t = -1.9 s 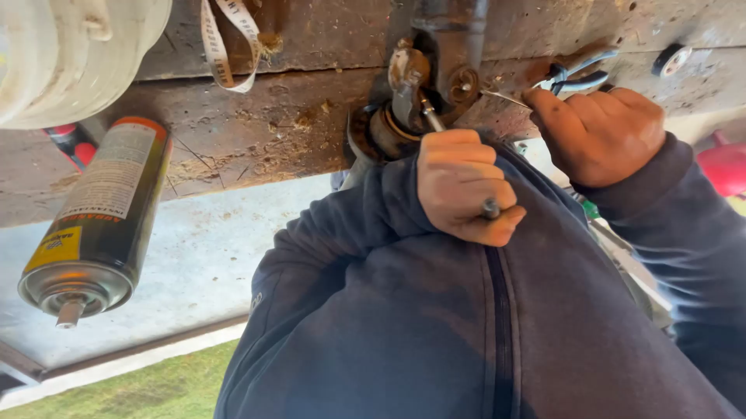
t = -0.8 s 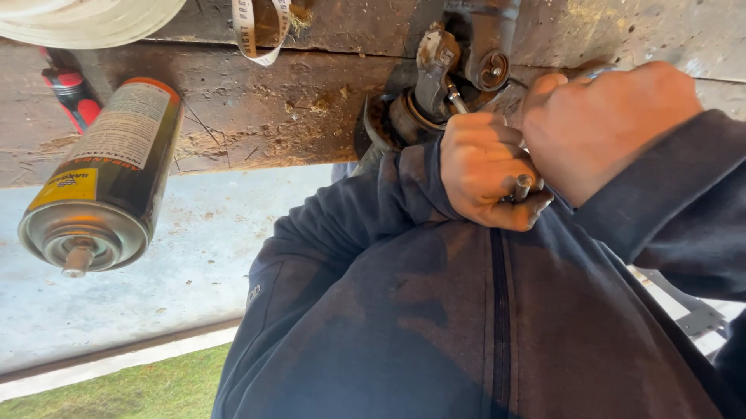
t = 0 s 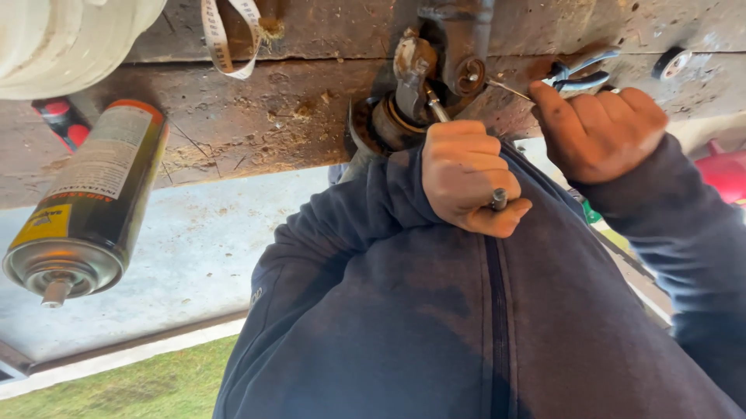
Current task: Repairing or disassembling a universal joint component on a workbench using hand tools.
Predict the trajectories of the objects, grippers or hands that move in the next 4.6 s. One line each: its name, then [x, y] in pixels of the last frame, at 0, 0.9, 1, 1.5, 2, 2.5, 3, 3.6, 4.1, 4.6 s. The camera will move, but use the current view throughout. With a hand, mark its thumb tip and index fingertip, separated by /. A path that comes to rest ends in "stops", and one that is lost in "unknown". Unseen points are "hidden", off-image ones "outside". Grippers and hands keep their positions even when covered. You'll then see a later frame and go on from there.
steel combination wrench: [522, 97] [508, 80] [506, 81] [511, 90] [517, 99] [542, 107] [476, 99] [497, 93] [472, 102] [513, 103]
T-handle socket wrench: [471, 163] [453, 158] [455, 157] [456, 154] [458, 162] [448, 166] [444, 160] [441, 162] [443, 162] [462, 168]
left hand: [528, 201]/[495, 195] [508, 196]/[482, 193] [509, 195]/[483, 192] [512, 193]/[505, 186] [511, 202]/[484, 197] [493, 204]/[477, 194] [489, 197]/[467, 191] [493, 202]/[469, 193] [491, 195]/[469, 193] [507, 199]/[485, 191]
right hand: [548, 106]/[539, 82] [557, 105]/[548, 67] [555, 112]/[547, 71] [511, 147]/[537, 141] [544, 108]/[535, 87] [573, 126]/[563, 94] [515, 154]/[535, 157] [548, 123]/[553, 95] [505, 144]/[526, 138] [534, 119]/[533, 98]

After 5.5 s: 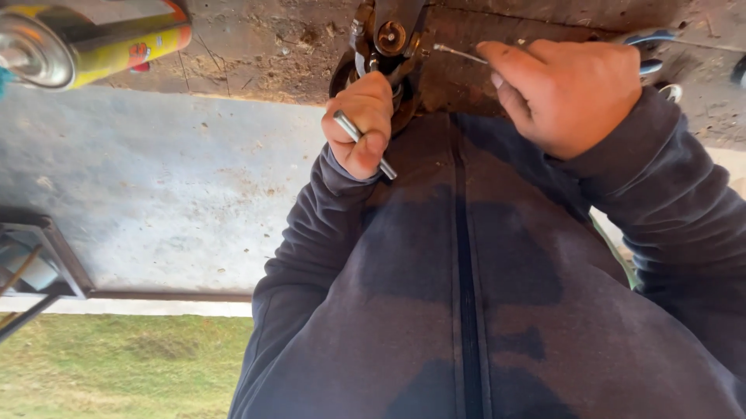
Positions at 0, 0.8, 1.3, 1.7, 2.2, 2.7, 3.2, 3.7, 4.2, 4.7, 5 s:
steel combination wrench: [478, 59] [412, 66] [384, 71] [362, 74] [423, 83] [398, 75] [411, 78] [422, 81] [487, 48] [526, 61] [476, 95]
T-handle socket wrench: [367, 112] [341, 120] [319, 127] [320, 124] [319, 127] [292, 115] [296, 116] [307, 120] [270, 105] [284, 104] [344, 110]
left hand: [388, 136]/[381, 138] [369, 155]/[360, 149] [350, 167]/[343, 157] [352, 163]/[341, 159] [350, 166]/[344, 164] [306, 145]/[316, 141] [313, 146]/[320, 143] [324, 149]/[331, 151] [259, 128]/[291, 134] [300, 132]/[310, 133] [374, 146]/[368, 142]
right hand: [495, 78]/[486, 49] [442, 104]/[435, 52] [385, 85]/[406, 84] [392, 106]/[403, 82] [458, 87]/[435, 68] [425, 95]/[412, 61] [396, 89]/[413, 84] [465, 106]/[441, 76] [500, 92]/[507, 44] [503, 62]/[518, 77] [463, 105]/[457, 84]

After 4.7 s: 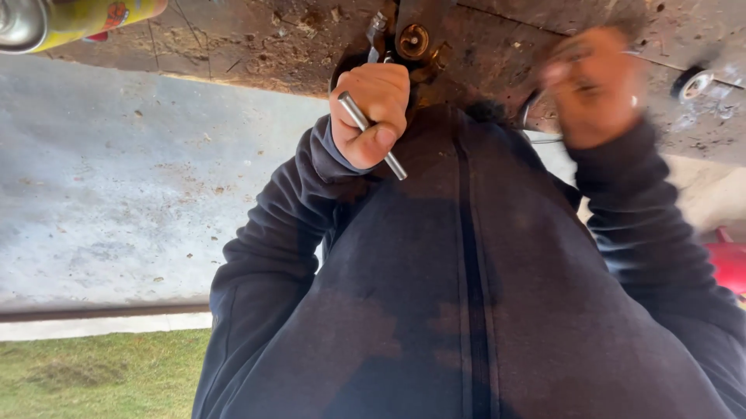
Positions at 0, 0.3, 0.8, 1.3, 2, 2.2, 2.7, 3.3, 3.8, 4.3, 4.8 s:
steel combination wrench: [583, 79] [515, 106] [453, 77] [456, 79] [484, 68] [484, 64] [470, 47] [527, 34] [523, 97] [504, 96] [517, 93]
T-handle socket wrench: [373, 105] [419, 114] [415, 124] [408, 130] [417, 123] [428, 126] [426, 122] [430, 121] [427, 124] [417, 128] [410, 127]
left hand: [397, 135]/[389, 136] [454, 152]/[438, 147] [455, 165]/[436, 156] [451, 171]/[429, 164] [453, 171]/[433, 163] [461, 169]/[443, 161] [461, 159]/[438, 154] [458, 163]/[439, 156] [466, 173]/[447, 160] [461, 177]/[433, 161] [454, 180]/[430, 164]
right hand: [561, 78]/[570, 93] [503, 115]/[494, 95] [483, 110]/[462, 53] [481, 123]/[473, 59] [491, 47]/[485, 40] [490, 36]/[488, 29] [470, 31]/[478, 17] [525, 62]/[531, 27] [527, 120]/[514, 97] [499, 128]/[506, 100] [512, 113]/[521, 103]

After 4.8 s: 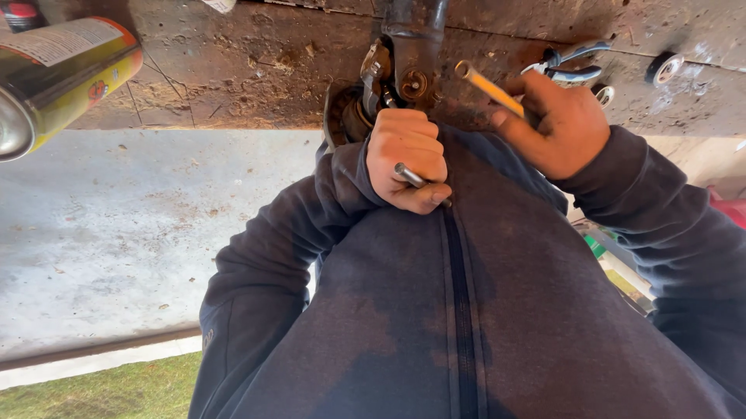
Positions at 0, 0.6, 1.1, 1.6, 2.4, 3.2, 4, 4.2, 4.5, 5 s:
steel combination wrench: [504, 98] [477, 117] [492, 115] [502, 42] [464, 102] [487, 58] [461, 99] [467, 96] [456, 74] [460, 92]
T-handle socket wrench: [404, 145] [407, 146] [406, 150] [406, 147] [409, 143] [401, 136] [400, 139] [397, 140] [398, 132] [396, 130]
left hand: [453, 191]/[428, 177] [455, 190]/[427, 177] [441, 192]/[418, 181] [435, 186]/[421, 178] [439, 179]/[425, 172] [433, 167]/[409, 165] [429, 173]/[411, 169] [429, 171]/[412, 169] [433, 163]/[407, 163] [428, 159]/[402, 161]
right hand: [502, 118]/[509, 106] [492, 116]/[474, 110] [488, 131]/[486, 103] [498, 61]/[505, 48] [509, 144]/[474, 92] [493, 81]/[487, 58] [498, 134]/[473, 86] [488, 102]/[468, 78] [461, 82]/[472, 59] [486, 120]/[461, 72]

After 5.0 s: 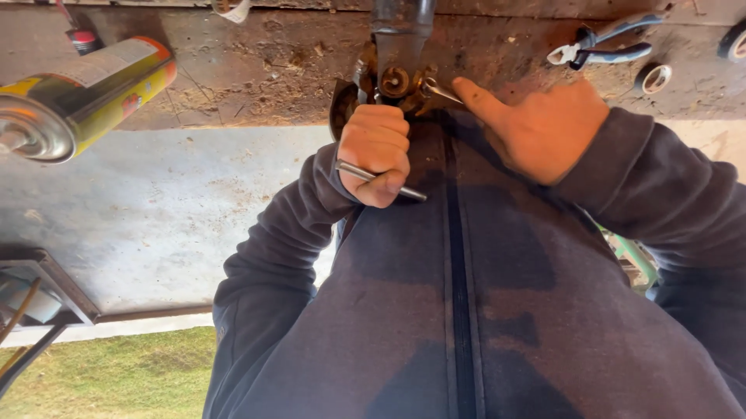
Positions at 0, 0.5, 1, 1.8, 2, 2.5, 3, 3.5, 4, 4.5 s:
steel combination wrench: [456, 99] [445, 103] [461, 83] [455, 104] [463, 89] [459, 83] [441, 107] [451, 105] [466, 49] [431, 102]
T-handle socket wrench: [378, 144] [375, 143] [378, 144] [372, 145] [377, 143] [361, 139] [361, 137] [366, 145] [352, 131] [355, 134]
left hand: [404, 174]/[388, 172] [400, 177]/[387, 173] [401, 173]/[390, 173] [398, 175]/[384, 173] [404, 175]/[389, 174] [384, 170]/[368, 169] [388, 167]/[371, 166] [391, 177]/[378, 173] [379, 158]/[364, 162] [383, 162]/[368, 162]
right hand: [484, 128]/[456, 79] [493, 144]/[469, 87] [474, 85]/[468, 65] [480, 130]/[466, 90] [475, 102]/[474, 76] [471, 97]/[469, 74] [483, 133]/[458, 86] [476, 123]/[463, 92] [471, 66]/[473, 47] [475, 136]/[446, 82]

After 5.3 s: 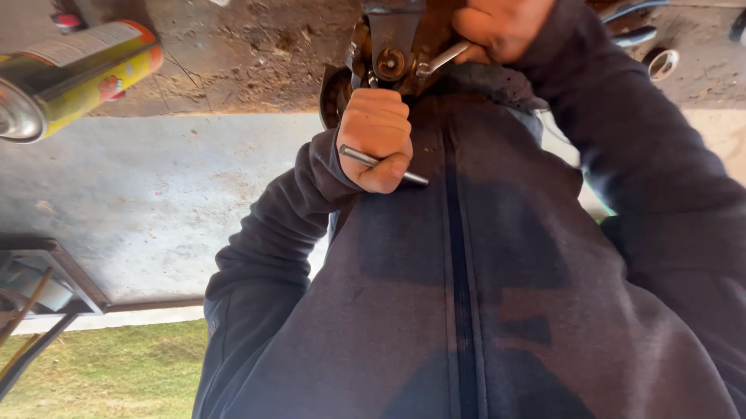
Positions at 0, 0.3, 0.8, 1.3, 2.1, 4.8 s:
steel combination wrench: [455, 51] [471, 26] [448, 91] [448, 93] [424, 84] hidden
left hand: [411, 160]/[391, 157] [400, 150]/[381, 149] [401, 158]/[385, 154] [400, 158]/[386, 156] [395, 159]/[383, 156] [407, 149]/[399, 145]
right hand: [458, 57]/[474, 29] [473, 50]/[499, 34] [480, 122]/[472, 77] [485, 124]/[477, 79] [456, 132]/[476, 122] unknown

